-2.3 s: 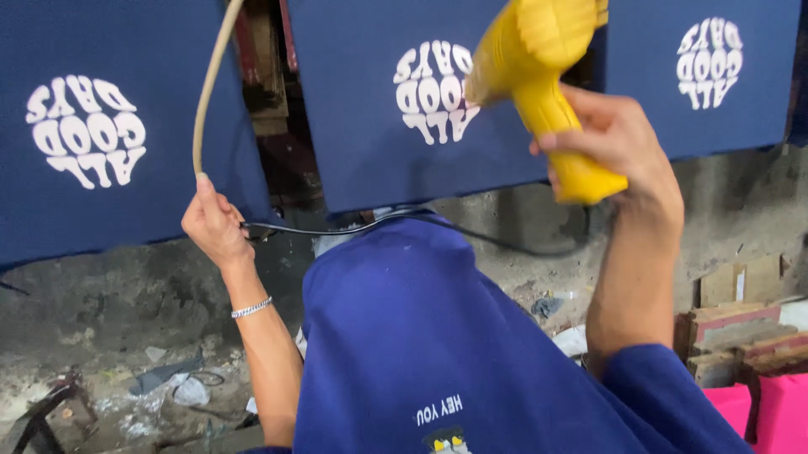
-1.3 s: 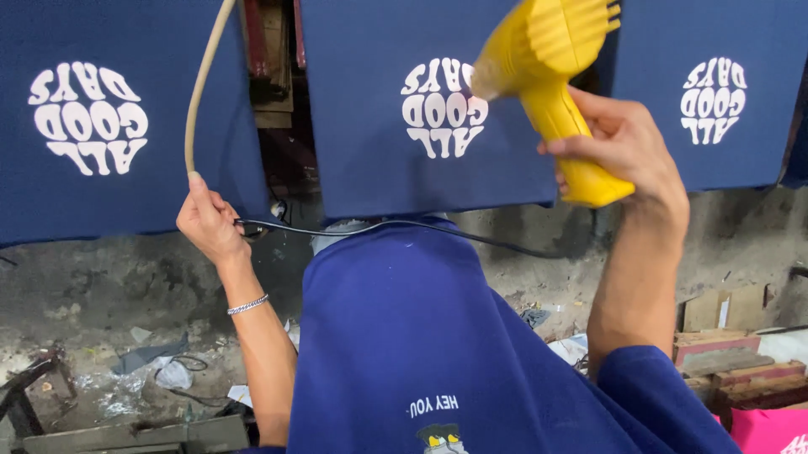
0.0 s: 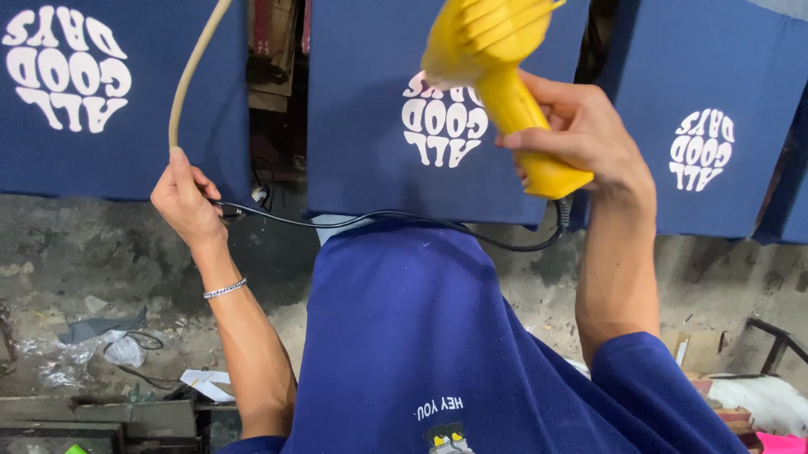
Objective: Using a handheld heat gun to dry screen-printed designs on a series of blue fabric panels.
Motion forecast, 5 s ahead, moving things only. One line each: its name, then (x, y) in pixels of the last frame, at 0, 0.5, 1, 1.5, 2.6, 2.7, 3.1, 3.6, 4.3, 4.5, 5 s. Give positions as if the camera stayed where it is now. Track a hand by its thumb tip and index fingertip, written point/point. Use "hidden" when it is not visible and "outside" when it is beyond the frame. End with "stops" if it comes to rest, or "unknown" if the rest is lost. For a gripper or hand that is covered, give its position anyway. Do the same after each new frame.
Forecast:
yellow heat gun: (499, 73) (462, 87) (498, 88) (504, 81) (395, 59) (290, 86) outside outside outside outside outside
beige extension cable: (187, 73) (186, 82) (187, 84) (191, 83) outside outside outside outside outside outside outside
left hand: (174, 153)/(209, 186) (174, 152)/(210, 187) (176, 154)/(212, 190) (177, 154)/(212, 189) outside/(38, 217) outside outside outside outside outside outside
right hand: (502, 149)/(487, 84) (480, 161)/(470, 88) (504, 166)/(494, 99) (519, 155)/(503, 98) (423, 139)/(403, 125) (321, 160)/(314, 135) outside outside outside outside outside

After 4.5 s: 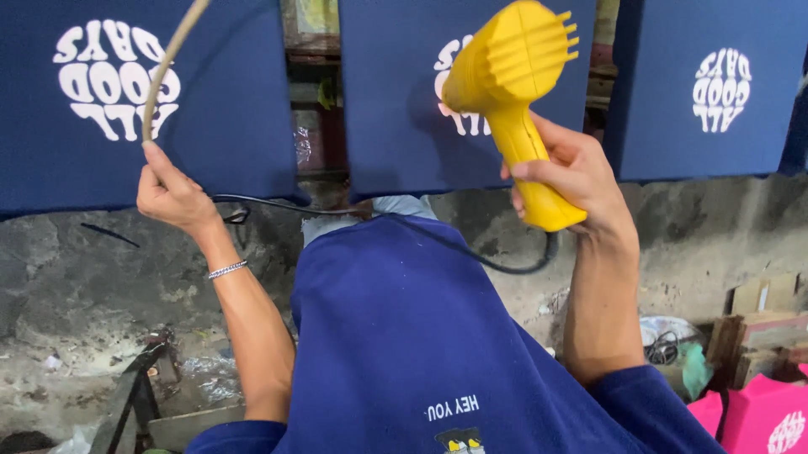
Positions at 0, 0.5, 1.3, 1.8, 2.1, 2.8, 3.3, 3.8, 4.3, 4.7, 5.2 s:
yellow heat gun: (508, 93) (536, 127) (553, 109) (567, 116) (571, 121) (511, 81) (521, 49) (524, 64) (549, 62) (571, 86) (566, 88)
beige extension cable: (164, 66) (149, 63) (151, 61) (169, 55) (176, 55) (173, 22) (213, 4) (188, 18) (206, 18) (198, 6) (183, 69)
left hand: (144, 149)/(187, 185) (138, 152)/(183, 187) (141, 154)/(182, 187) (145, 154)/(183, 189) (144, 157)/(183, 191) (140, 151)/(183, 187) (144, 153)/(190, 187) (144, 155)/(190, 188) (147, 155)/(185, 191) (144, 156)/(184, 188) (163, 194)/(202, 228)
right hand: (516, 176)/(502, 119) (539, 196)/(521, 138) (543, 181)/(535, 142) (566, 185)/(551, 154) (572, 187)/(557, 157) (526, 155)/(515, 92) (516, 130)/(504, 85) (527, 139)/(511, 104) (535, 133)/(526, 90) (552, 148)/(543, 120) (552, 139)/(549, 115)

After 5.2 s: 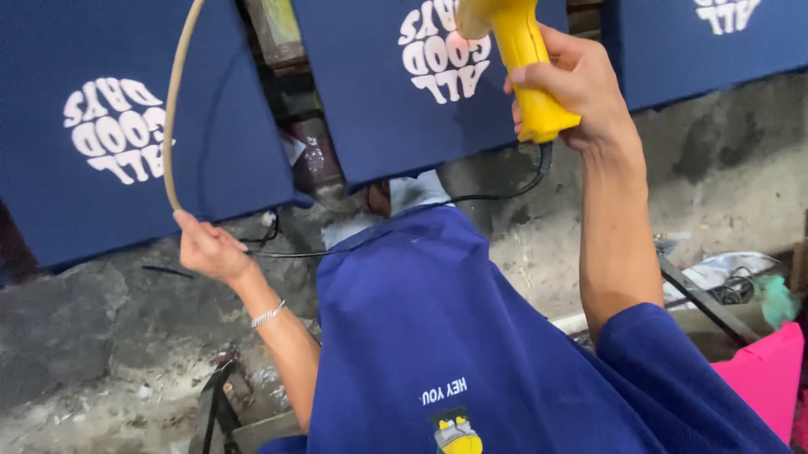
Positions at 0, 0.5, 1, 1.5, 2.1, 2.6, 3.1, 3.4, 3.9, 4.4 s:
yellow heat gun: (518, 32) (536, 26) (572, 8) outside outside outside outside outside outside outside
beige extension cable: (170, 103) (137, 132) (141, 176) (180, 211) (218, 255) (209, 248) (190, 246) (233, 229) (244, 232) (222, 236)
left hand: (177, 219)/(218, 245) (162, 261)/(212, 274) (204, 292)/(255, 292) (312, 377)/(339, 347) (334, 374)/(363, 348) (337, 393)/(359, 363) (348, 419)/(371, 385) (354, 424)/(369, 388) (356, 434)/(367, 396) (337, 432)/(354, 395)
right hand: (514, 87)/(509, 64) (552, 89)/(539, 76) (596, 70)/(574, 52) (580, 12)/(554, 4) outside outside outside (535, 3)/outside outside outside

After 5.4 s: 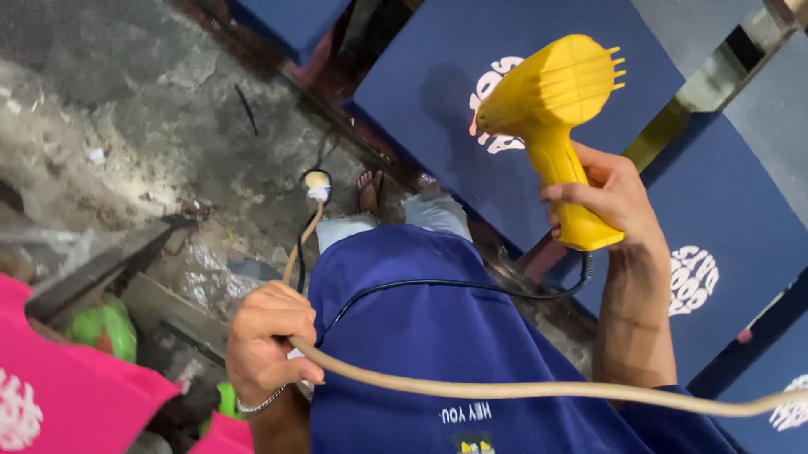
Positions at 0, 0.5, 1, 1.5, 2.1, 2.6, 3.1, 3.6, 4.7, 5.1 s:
yellow heat gun: (547, 122) (542, 99) (530, 122) (545, 158) (575, 154) (573, 152) (585, 182) (626, 146) (594, 130) (590, 97)
beige extension cable: (492, 391) (455, 321) (440, 218) (412, 89) (404, 82) (366, 60) (413, 74) (323, 24) (416, 16) (405, 18)
left hand: (325, 382)/(301, 355) (291, 301)/(267, 291) (243, 205)/(230, 235) (179, 140)/(193, 181) (169, 127)/(188, 170) (165, 122)/(186, 167) (172, 115)/(190, 158) (163, 91)/(185, 147) (198, 70)/(214, 123) (188, 72)/(212, 128)
right hand: (543, 191)/(540, 173) (519, 170)/(524, 157) (517, 189)/(518, 167) (524, 221)/(524, 181) (544, 214)/(546, 204) (546, 215)/(549, 201) (565, 237)/(563, 222) (594, 203)/(594, 191) (587, 195)/(578, 155) (574, 164)/(569, 135)

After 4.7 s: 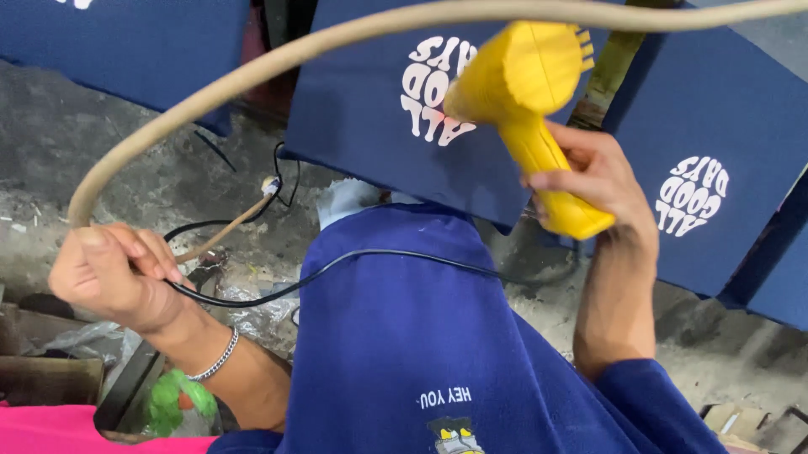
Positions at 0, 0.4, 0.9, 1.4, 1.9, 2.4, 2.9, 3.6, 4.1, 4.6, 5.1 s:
yellow heat gun: (520, 108) (503, 77) (487, 93) (480, 60) (488, 54) (520, 46) (527, 43) (548, 33) (534, 37) outside outside
beige extension cable: (290, 55) (279, 65) (271, 80) (263, 90) (259, 79) (270, 75) (280, 57) (288, 26) (271, 42) (161, 25) outside
left hand: (96, 230)/(143, 256) (85, 242)/(143, 262) (78, 243)/(135, 266) (65, 249)/(128, 261) (56, 241)/(124, 260) (59, 227)/(124, 255) (68, 220)/(126, 245) (63, 195)/(120, 226) (45, 188)/(96, 220) outside outside
right hand: (531, 184)/(514, 137) (507, 158)/(496, 121) (503, 167)/(484, 107) (484, 136)/(465, 81) (500, 120)/(482, 70) (515, 108)/(509, 85) (532, 116)/(521, 93) (546, 119)/(539, 95) (535, 106)/(528, 84) (396, 47)/(384, 24) outside

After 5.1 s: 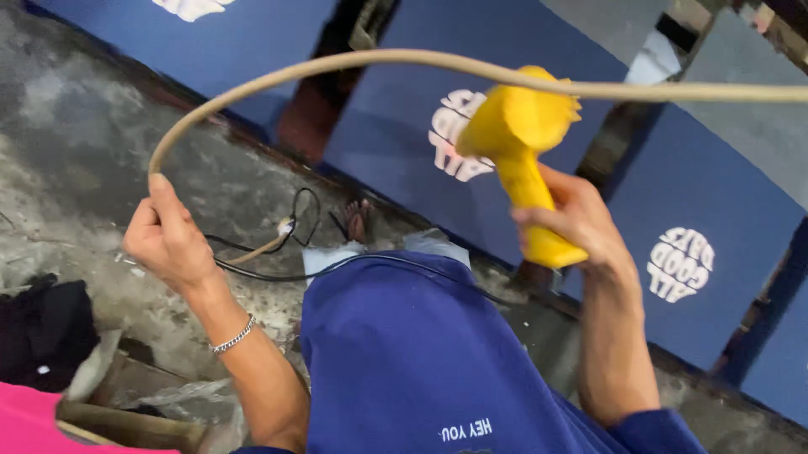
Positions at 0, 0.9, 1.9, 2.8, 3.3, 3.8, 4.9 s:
yellow heat gun: (515, 146) (469, 110) (507, 134) (531, 170) (558, 163) (548, 152) (543, 117)
beige extension cable: (353, 59) outside (204, 4) outside (232, 9) (220, 3) (217, 11)
left hand: (154, 173)/(188, 220) (47, 106)/(93, 153) (66, 97)/(105, 147) (71, 103)/(112, 149) (60, 108)/(102, 150) (59, 115)/(104, 155) (53, 126)/(93, 162)
right hand: (511, 215)/(509, 186) (453, 189)/(457, 164) (478, 206)/(488, 195) (508, 236)/(511, 211) (529, 220)/(534, 198) (532, 210)/(531, 192) (510, 185)/(516, 165)

